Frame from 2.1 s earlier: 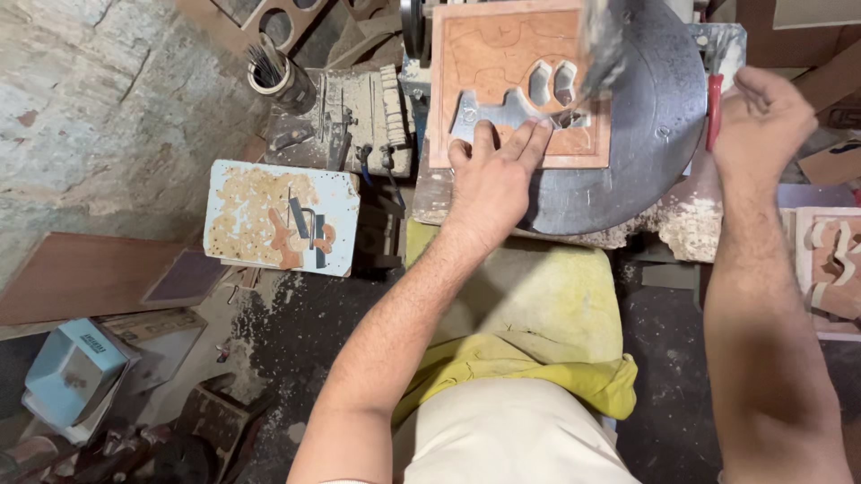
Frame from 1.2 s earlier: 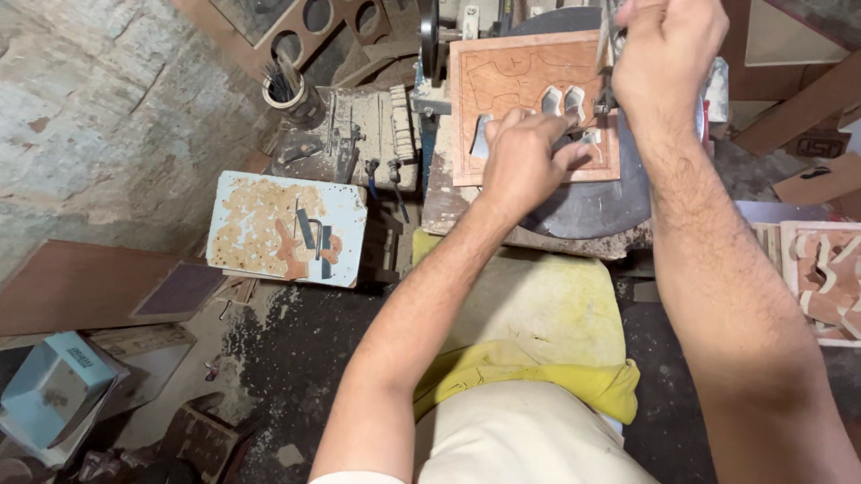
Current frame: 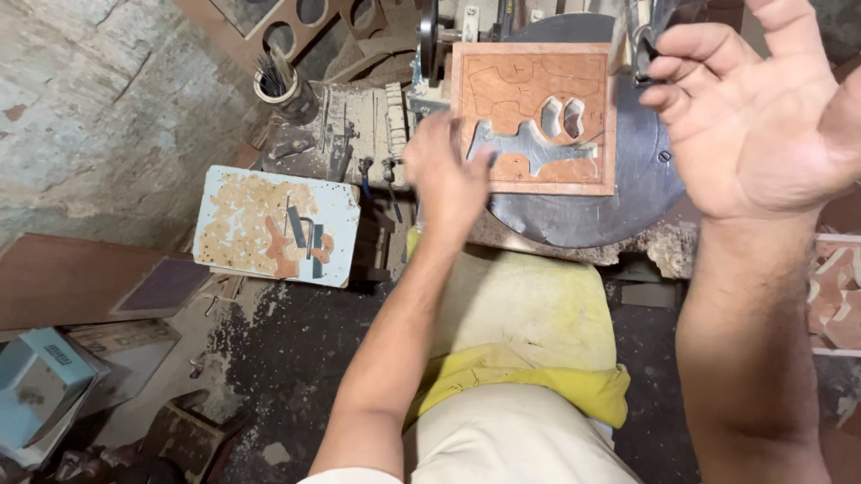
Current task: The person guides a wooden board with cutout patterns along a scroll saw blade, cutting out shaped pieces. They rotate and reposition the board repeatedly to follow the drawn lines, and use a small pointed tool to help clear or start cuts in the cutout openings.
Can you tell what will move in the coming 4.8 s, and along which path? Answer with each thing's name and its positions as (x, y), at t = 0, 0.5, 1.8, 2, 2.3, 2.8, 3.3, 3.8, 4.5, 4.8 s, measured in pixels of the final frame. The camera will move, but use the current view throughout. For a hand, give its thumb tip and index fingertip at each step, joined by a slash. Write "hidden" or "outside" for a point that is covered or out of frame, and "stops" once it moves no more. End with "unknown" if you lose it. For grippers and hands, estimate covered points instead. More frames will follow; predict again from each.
wooden board with cutout patterns: (533, 118) (535, 91) (542, 109) (541, 113) (542, 113) (547, 115) (542, 107) (546, 106) (531, 104) (530, 111)
black metal scroll saw lever: (646, 48) (653, 32) stops
left hand: (492, 154)/(450, 119) (459, 139)/(462, 140) (426, 48)/(443, 62) (426, 53)/(442, 65) (429, 50)/(447, 61) (433, 46)/(451, 60) (433, 37)/(447, 53) (432, 42)/(445, 50) (478, 101)/(471, 85) (484, 115)/(448, 79)
right hand: (856, 112)/(747, 38) (642, 91)/(645, 86) (624, 128)/(588, 111) (628, 132)/(589, 118) (627, 133)/(590, 123) (636, 134)/(610, 130) (630, 130)/(588, 110) (633, 137)/(595, 102) (602, 149)/(605, 130) (609, 154)/(627, 134)

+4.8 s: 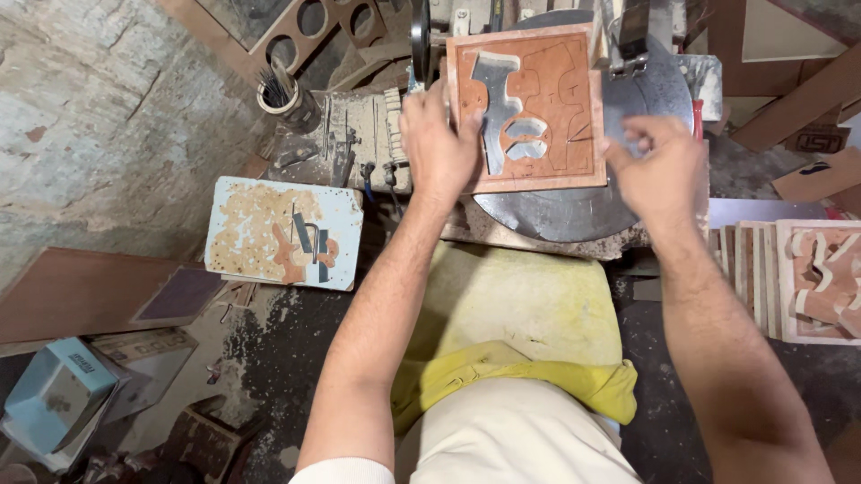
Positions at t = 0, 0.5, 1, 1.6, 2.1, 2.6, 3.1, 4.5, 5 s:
black metal scroll saw lever: (634, 26) (654, 19) (621, 116) (598, 129) (605, 98) (611, 67) stops
left hand: (480, 115)/(442, 82) (592, 136)/(589, 96) (605, 128)/(603, 69) (598, 104)/(599, 91) (572, 204)/(546, 137) (554, 179)/(537, 121) (559, 184)/(536, 122) (563, 184)/(542, 119) (559, 185)/(543, 118)
right hand: (606, 148)/(624, 127) outside/(678, 21) (609, 147)/(623, 131) (601, 151)/(619, 136) unknown

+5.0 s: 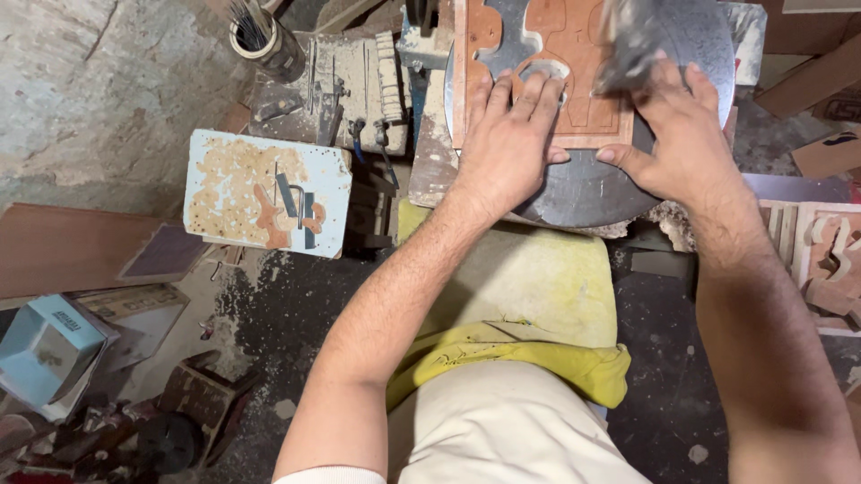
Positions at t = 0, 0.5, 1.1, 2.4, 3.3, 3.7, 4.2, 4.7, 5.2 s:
wooden board with cutout patterns: (543, 62) (544, 58) (547, 53) (548, 43) (550, 39) (549, 37) (521, 46) (509, 137) (506, 136)
left hand: (566, 155)/(554, 76) (566, 149)/(555, 70) (569, 146)/(557, 65) (565, 136)/(557, 53) (566, 130)/(558, 46) (567, 130)/(558, 48) (571, 150)/(538, 67) (586, 214)/(542, 143) (437, 156)/(420, 129)
right hand: (600, 158)/(630, 89) (601, 151)/(637, 81) (604, 149)/(626, 81) (599, 134)/(629, 72) (595, 125)/(626, 98) (582, 147)/(630, 87) (605, 118)/(614, 81) (600, 100)/(610, 95) (612, 107)/(620, 55)

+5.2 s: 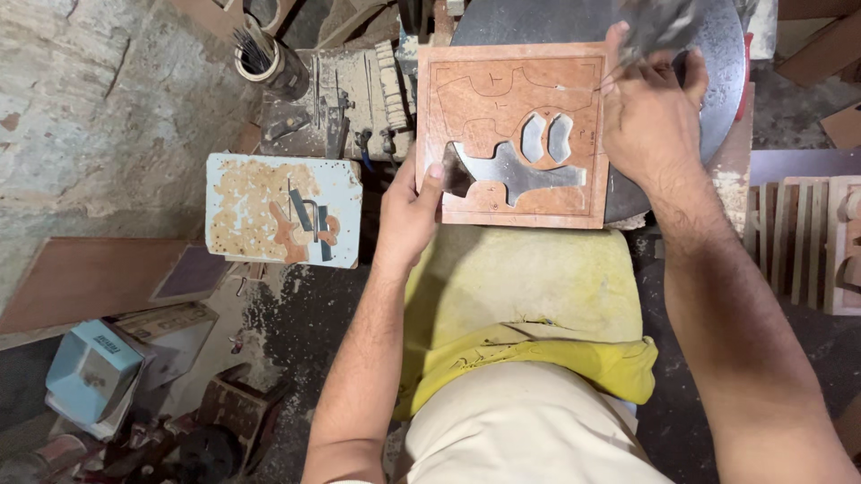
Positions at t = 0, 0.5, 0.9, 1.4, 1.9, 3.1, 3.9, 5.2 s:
wooden board with cutout patterns: (511, 134) (510, 131) (512, 125) (513, 122) (519, 128) (592, 175) (591, 168) (602, 164)
left hand: (443, 161)/(425, 135) (436, 158)/(447, 160) (437, 150)/(446, 152) (437, 147)/(448, 153) (444, 165)/(452, 176) (493, 235)/(471, 199) (499, 185)/(488, 152) (511, 172)/(496, 119)
right hand: (619, 95)/(623, 41) (611, 86)/(612, 74) (620, 83)/(622, 19) (618, 83)/(608, 48) (624, 78)/(634, 42) (589, 65)/outside (580, 59)/(639, 19) (584, 57)/(629, 17)

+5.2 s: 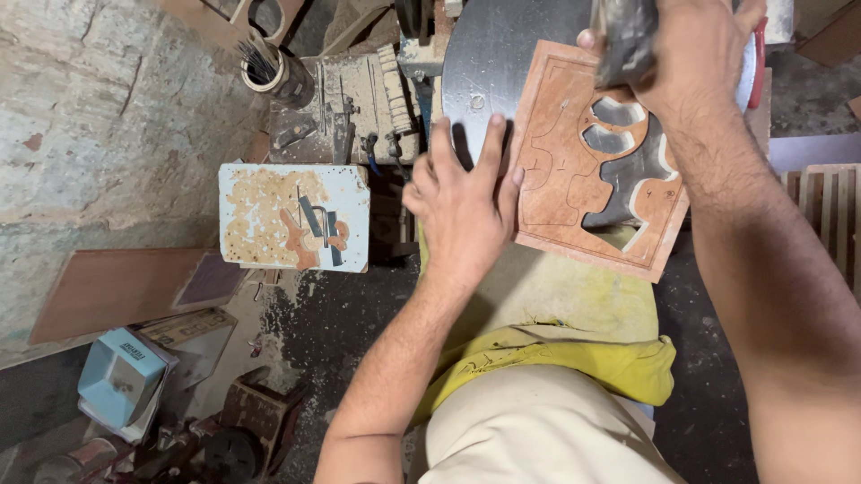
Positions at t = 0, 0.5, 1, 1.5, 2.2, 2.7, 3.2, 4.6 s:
wooden board with cutout patterns: (611, 161) (592, 157) (590, 155) (608, 156) (636, 140) (646, 130) (642, 124) (639, 118)
left hand: (517, 173)/(500, 120) (557, 85)/(577, 37) (555, 85)/(577, 43) (555, 87)/(570, 37) (555, 98)/(556, 44) (554, 104)/(547, 48) (554, 96)/(547, 39) (559, 73)/(560, 16)
right hand: (590, 52)/(635, 8) (636, 30)/outside (659, 116)/(675, 71) (678, 102)/(676, 55) (685, 67)/(679, 40) (666, 53)/(667, 40) (672, 47)/(668, 39) (693, 44)/(684, 19)

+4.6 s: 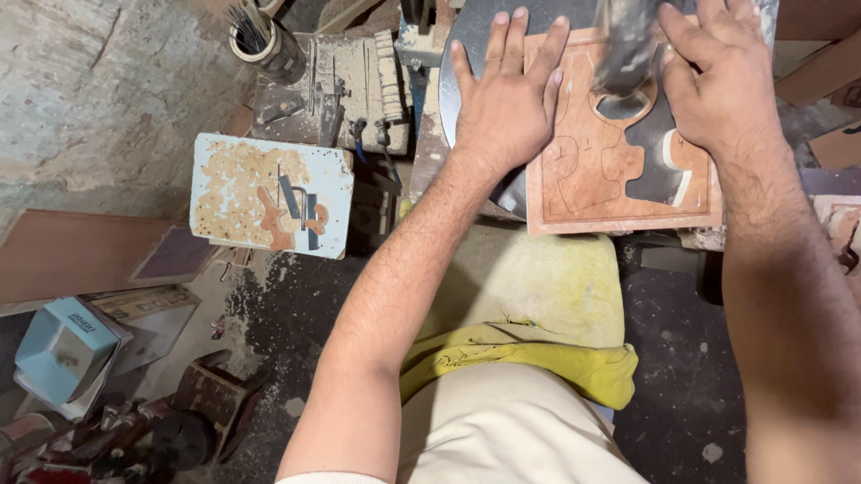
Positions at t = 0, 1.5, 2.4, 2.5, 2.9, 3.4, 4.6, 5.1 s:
wooden board with cutout patterns: (624, 129) (615, 128) (615, 127) (613, 126) (615, 124) (600, 120) (592, 111) (591, 106)
left hand: (553, 77)/(559, 21) (550, 162)/(530, 110) (535, 136)/(537, 84) (535, 133)/(537, 81) (532, 123)/(540, 72) (529, 108)/(545, 59) (532, 73)/(561, 35) (535, 63)/(567, 28)
right hand: (681, 63)/(675, 38) (680, 77)/(674, 37) (677, 95)/(695, 49) (686, 105)/(701, 52) (674, 191)/(708, 66) (665, 199)/(709, 78) (627, 210)/(709, 101) (620, 212)/(705, 106)

